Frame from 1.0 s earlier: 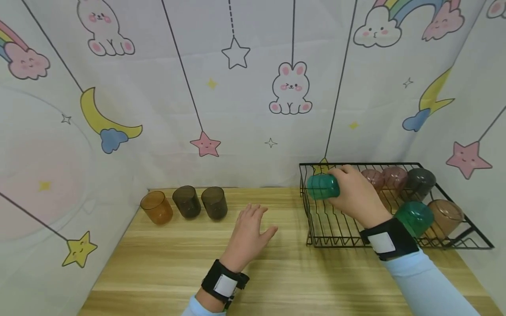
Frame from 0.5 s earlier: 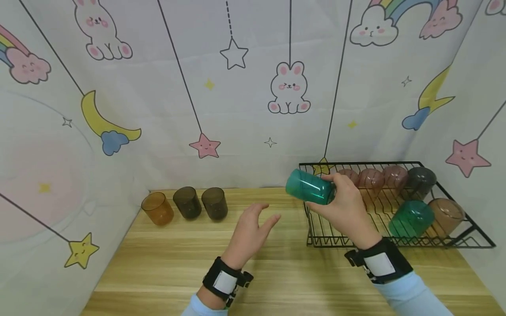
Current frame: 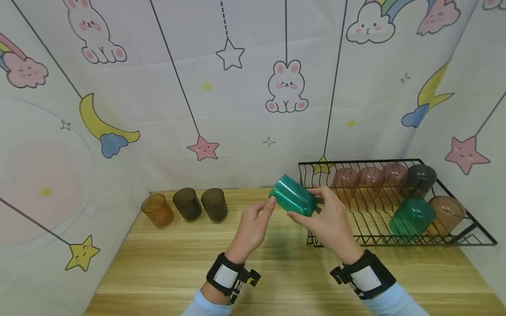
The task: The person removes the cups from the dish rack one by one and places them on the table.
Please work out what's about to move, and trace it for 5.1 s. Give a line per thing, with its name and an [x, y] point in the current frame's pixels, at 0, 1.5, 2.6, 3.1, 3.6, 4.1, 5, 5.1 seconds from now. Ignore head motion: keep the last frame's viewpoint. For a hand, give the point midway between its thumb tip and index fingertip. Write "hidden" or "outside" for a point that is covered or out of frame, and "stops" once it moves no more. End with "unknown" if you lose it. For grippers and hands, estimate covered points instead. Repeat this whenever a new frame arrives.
small teal cup: [293, 196] [287, 208] [272, 200] [248, 194] [245, 201] stops
left hand: [269, 198] [280, 197] [267, 191] [244, 187] [242, 193] [241, 195] [236, 187] [238, 184]
right hand: [294, 201] [281, 212] [288, 206] [298, 200] [299, 205] [298, 206] [298, 203] [300, 200]

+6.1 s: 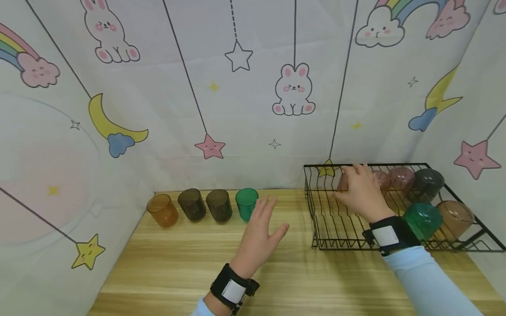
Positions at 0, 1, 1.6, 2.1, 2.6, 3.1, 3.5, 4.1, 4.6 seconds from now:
translucent pink cup: [347, 183] [346, 185] [349, 188] [348, 188] [333, 184] [313, 195] [305, 204] [302, 207] [303, 209]
left hand: [278, 210] [279, 220] [280, 226] [280, 223] [281, 218] [281, 212] [284, 211] [282, 208] [287, 209]
right hand: [332, 180] [335, 182] [339, 185] [342, 186] [327, 185] [313, 196] [304, 205] [299, 210] [299, 213]

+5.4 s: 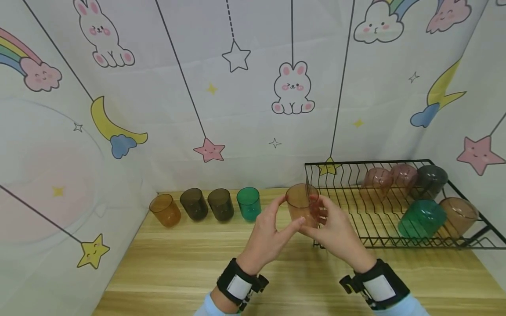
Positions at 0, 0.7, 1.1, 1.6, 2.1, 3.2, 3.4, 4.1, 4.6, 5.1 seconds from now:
translucent pink cup: [303, 205] [300, 205] [300, 206] [293, 200] [280, 196] [279, 202] stops
left hand: [289, 204] [293, 196] [296, 198] [289, 191] [277, 188] [276, 196] [276, 196] [273, 195] [272, 202] [276, 213]
right hand: [297, 210] [293, 212] [292, 212] [298, 207] [314, 199] [312, 205] [312, 206] [314, 206] [324, 206] [357, 200]

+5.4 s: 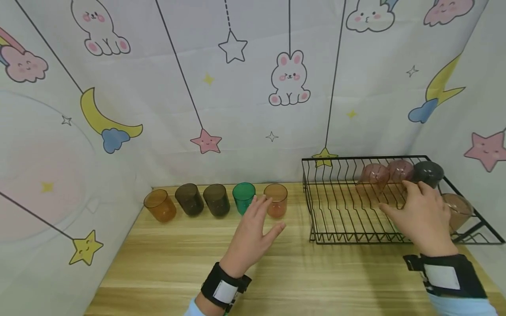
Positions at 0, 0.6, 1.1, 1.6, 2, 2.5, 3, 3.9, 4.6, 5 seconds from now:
large teal cup: [414, 214] [410, 216] [409, 215] [406, 214] [396, 211] [361, 199] [323, 195] [306, 195] [302, 200] [302, 203]
right hand: [384, 192] [397, 199] [400, 203] [397, 206] [387, 201] [353, 190] [321, 190] [306, 196] [300, 202] [298, 205]

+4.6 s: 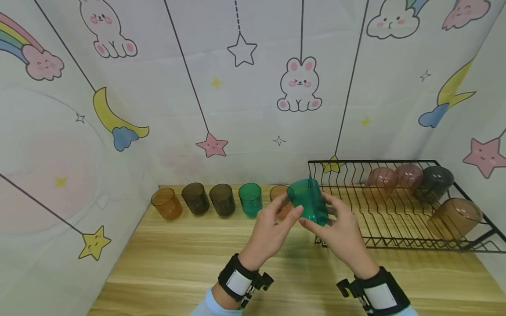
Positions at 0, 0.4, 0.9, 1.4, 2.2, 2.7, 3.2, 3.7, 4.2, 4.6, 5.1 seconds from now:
large teal cup: [308, 203] [308, 205] [306, 206] [304, 209] [263, 200] [193, 198] [160, 217] [161, 223] [161, 225] stops
left hand: [291, 199] [293, 199] [294, 193] [299, 196] [260, 190] [190, 189] [153, 206] [153, 214] [152, 216] [148, 209] [190, 203]
right hand: [306, 204] [304, 207] [302, 208] [299, 212] [328, 206] [345, 207] [347, 210] [344, 214] [342, 216] [351, 211] [394, 198]

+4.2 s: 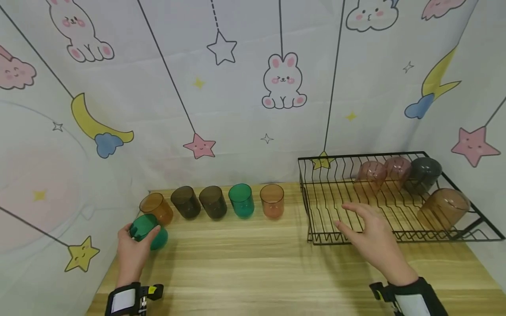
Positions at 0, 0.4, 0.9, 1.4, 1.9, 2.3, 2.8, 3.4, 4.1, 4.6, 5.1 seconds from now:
large translucent amber cup: [444, 211] [444, 211] [444, 211] [444, 211] [438, 209] [437, 209] [429, 202] [351, 195] [295, 200] [289, 203] [288, 200]
left hand: [140, 223] [134, 216] [176, 208] [236, 217] [253, 222] [259, 227] [257, 230] [262, 226] [281, 223] [278, 216] [272, 204]
right hand: [332, 213] [341, 207] [383, 193] [423, 192] [427, 197] [432, 199] [421, 192] [346, 183] [300, 188] [294, 194] [294, 197]

